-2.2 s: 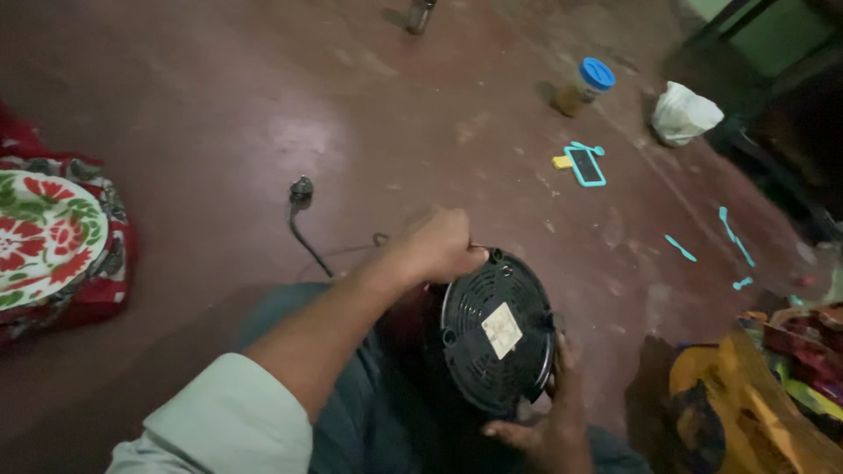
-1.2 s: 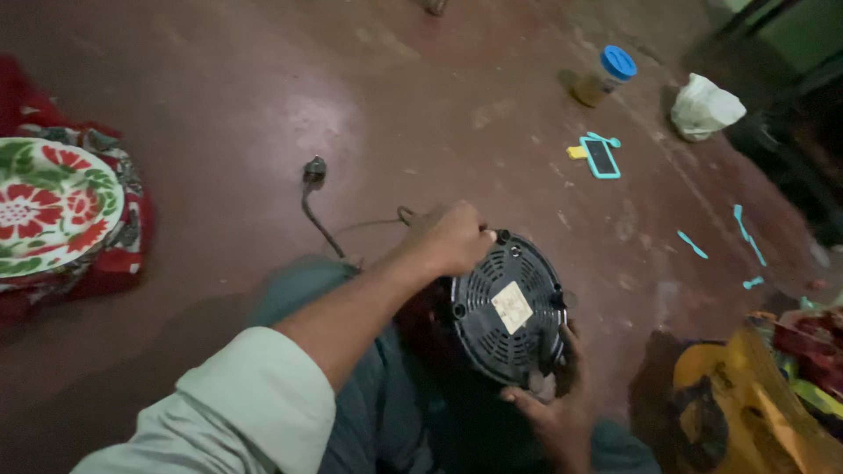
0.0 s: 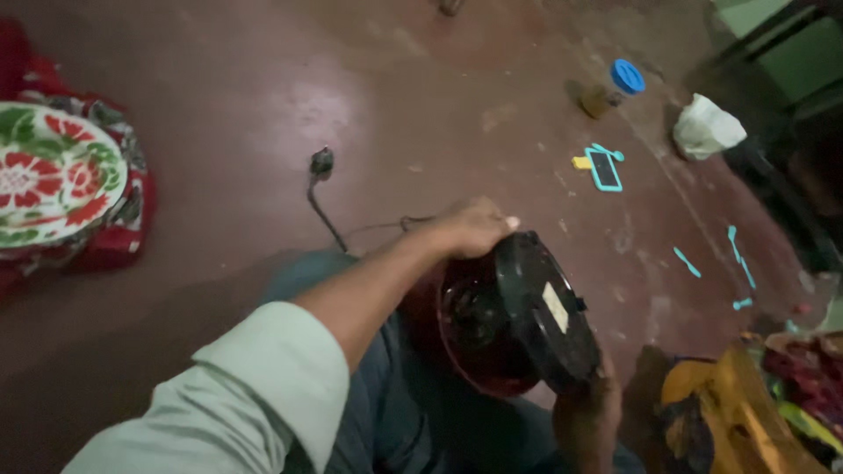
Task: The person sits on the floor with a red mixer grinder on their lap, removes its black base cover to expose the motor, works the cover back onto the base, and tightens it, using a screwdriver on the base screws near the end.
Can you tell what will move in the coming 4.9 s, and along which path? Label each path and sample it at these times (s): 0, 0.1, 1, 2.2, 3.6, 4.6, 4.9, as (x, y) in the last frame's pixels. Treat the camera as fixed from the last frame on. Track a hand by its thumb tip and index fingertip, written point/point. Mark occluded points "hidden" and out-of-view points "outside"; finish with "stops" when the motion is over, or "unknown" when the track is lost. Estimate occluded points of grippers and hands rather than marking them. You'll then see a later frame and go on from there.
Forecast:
black vented base cover: (549, 311) (560, 310) (537, 316) (532, 306) (526, 318) (581, 318) (545, 316)
red mixer grinder body: (468, 323) (468, 323) (468, 323) (468, 323) (449, 323) (501, 334) (470, 340)
left hand: (518, 220)/(502, 235) (527, 218)/(511, 232) (492, 240)/(505, 242) (479, 251)/(475, 254) (501, 253)/(478, 247) (538, 239)/(540, 240) (517, 242)/(524, 240)
right hand: (613, 362)/(585, 333) (631, 371)/(594, 332) (554, 382)/(588, 336) (497, 370)/(531, 324) (572, 344)/(568, 329) (658, 333)/(626, 325) (600, 336)/(591, 324)

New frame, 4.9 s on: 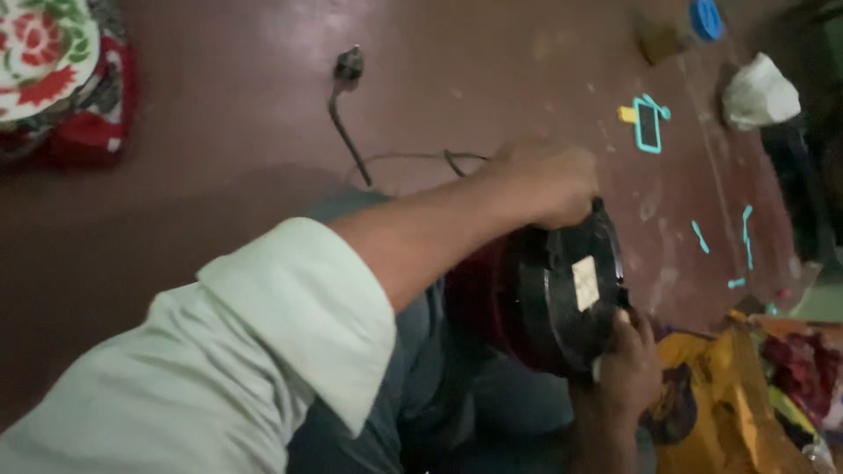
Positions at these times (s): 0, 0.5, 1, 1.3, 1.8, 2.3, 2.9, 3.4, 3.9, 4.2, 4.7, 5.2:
black vented base cover: (577, 284) (519, 271) (480, 223) (479, 213) (455, 208) (471, 211) (477, 223) (508, 147) (493, 142) (482, 133) (482, 131) (438, 82)
red mixer grinder body: (490, 296) (438, 274) (414, 281) (409, 271) (387, 258) (402, 266) (406, 274) (444, 200) (433, 204) (459, 217) (462, 215) (483, 203)
left hand: (571, 204)/(575, 201) (524, 192)/(502, 184) (464, 136)/(440, 142) (459, 129)/(420, 143) (430, 108)/(411, 111) (449, 119)/(424, 119) (464, 136)/(452, 140) (490, 65)/(481, 68) (465, 47)/(432, 61) (452, 36)/(425, 31) (513, 56)/(481, 36) (492, 24)/(459, 17)
right hand: (627, 312)/(618, 297) (586, 318)/(559, 289) (534, 291)/(555, 249) (543, 264)/(561, 233) (530, 267)/(550, 240) (480, 323)/(570, 256) (438, 325)/(534, 267) (498, 245)/(547, 177) (528, 241)/(575, 181) (527, 231)/(567, 179) (519, 224)/(554, 181) (533, 222)/(557, 180)

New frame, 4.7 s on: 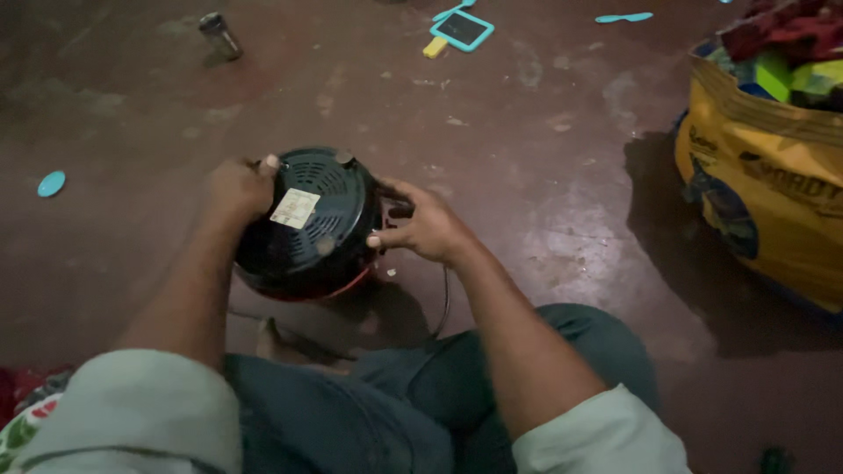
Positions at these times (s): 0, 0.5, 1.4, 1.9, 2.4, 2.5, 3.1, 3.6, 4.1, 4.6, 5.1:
black vented base cover: (303, 217) (281, 212) (293, 219) (286, 214) stops
red mixer grinder body: (336, 282) (334, 264) (365, 281) stops
left hand: (278, 156)/(260, 167) (256, 155)/(246, 172) (261, 157)/(249, 170) (255, 154)/(241, 167) (255, 154)/(240, 170) (252, 155)/(239, 170) (248, 154)/(231, 162) (248, 152)/(231, 160) (249, 154)/(233, 168) stops
right hand: (371, 245)/(381, 182) (378, 233)/(373, 183) (359, 233)/(361, 174) (359, 225)/(364, 174) (352, 226)/(362, 170) (350, 224)/(359, 167) stops

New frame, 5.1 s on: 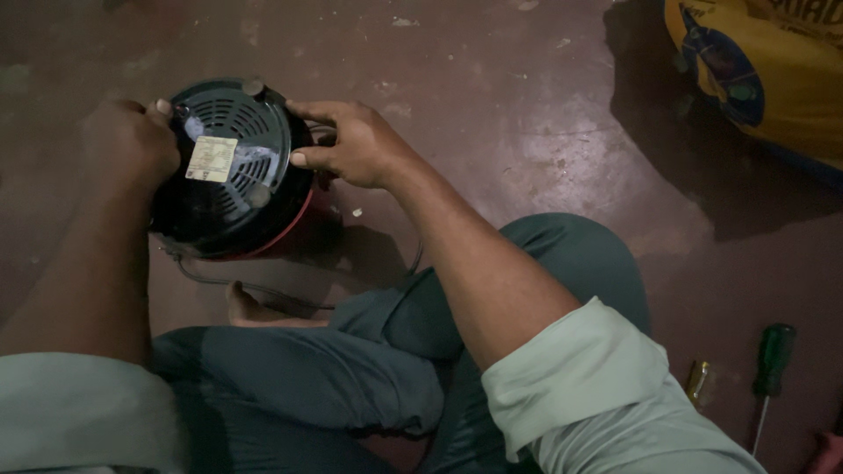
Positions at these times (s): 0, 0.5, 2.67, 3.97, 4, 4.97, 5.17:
black vented base cover: (224, 165) (231, 167) (281, 182) (290, 184) stops
yellow-handled screwdriver: (697, 382) (697, 382) (697, 382) (291, 216) (290, 215) (287, 211) (283, 219)
left hand: (161, 107)/(151, 124) (171, 110)/(157, 124) (332, 145)/(268, 90) (292, 160)/(218, 104) stops
right hand: (294, 161)/(290, 99) (305, 167)/(298, 105) (703, 346)/(732, 330) (348, 204)/(341, 196) (348, 205)/(340, 197) (328, 215)/(339, 186) (316, 218)/(336, 185)

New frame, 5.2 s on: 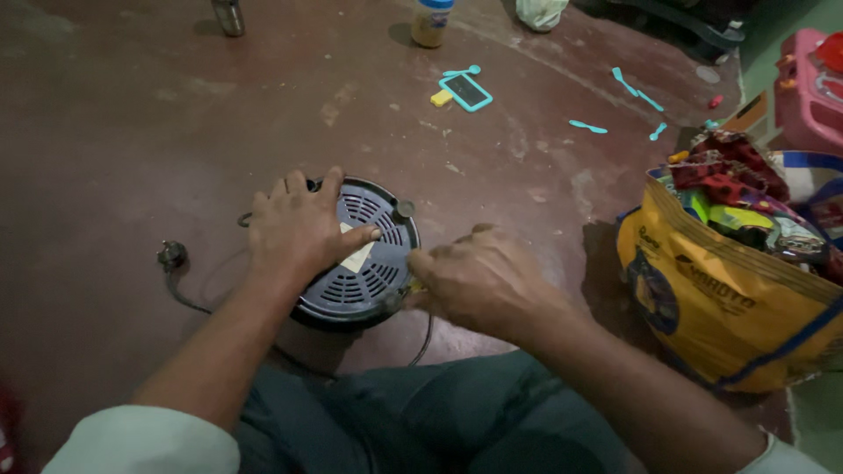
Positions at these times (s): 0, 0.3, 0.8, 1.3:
right hand: (408, 292)/(432, 273) (410, 295)/(437, 279) (411, 289)/(431, 263) (437, 289)/(446, 280)

